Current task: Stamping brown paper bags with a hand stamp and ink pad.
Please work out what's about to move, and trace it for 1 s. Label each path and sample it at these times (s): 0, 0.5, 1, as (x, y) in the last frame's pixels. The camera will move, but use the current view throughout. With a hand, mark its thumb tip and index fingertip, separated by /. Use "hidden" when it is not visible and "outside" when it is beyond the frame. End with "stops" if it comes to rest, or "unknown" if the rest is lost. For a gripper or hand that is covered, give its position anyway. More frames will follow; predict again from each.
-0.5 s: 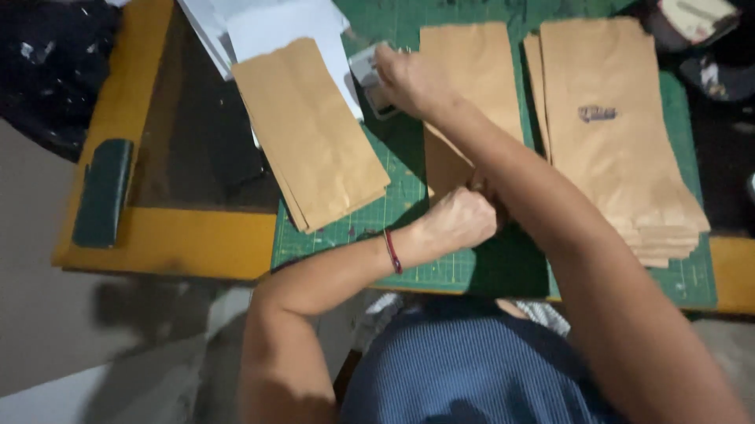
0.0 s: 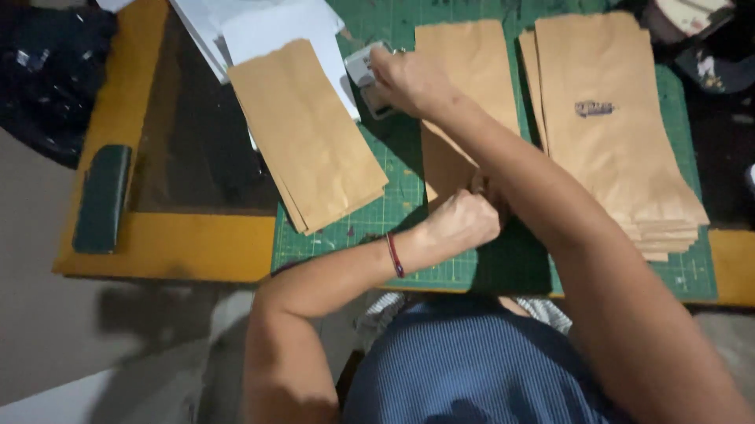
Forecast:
left hand: (479, 206)/(478, 217) (475, 205)/(470, 219) (497, 200)/(493, 202)

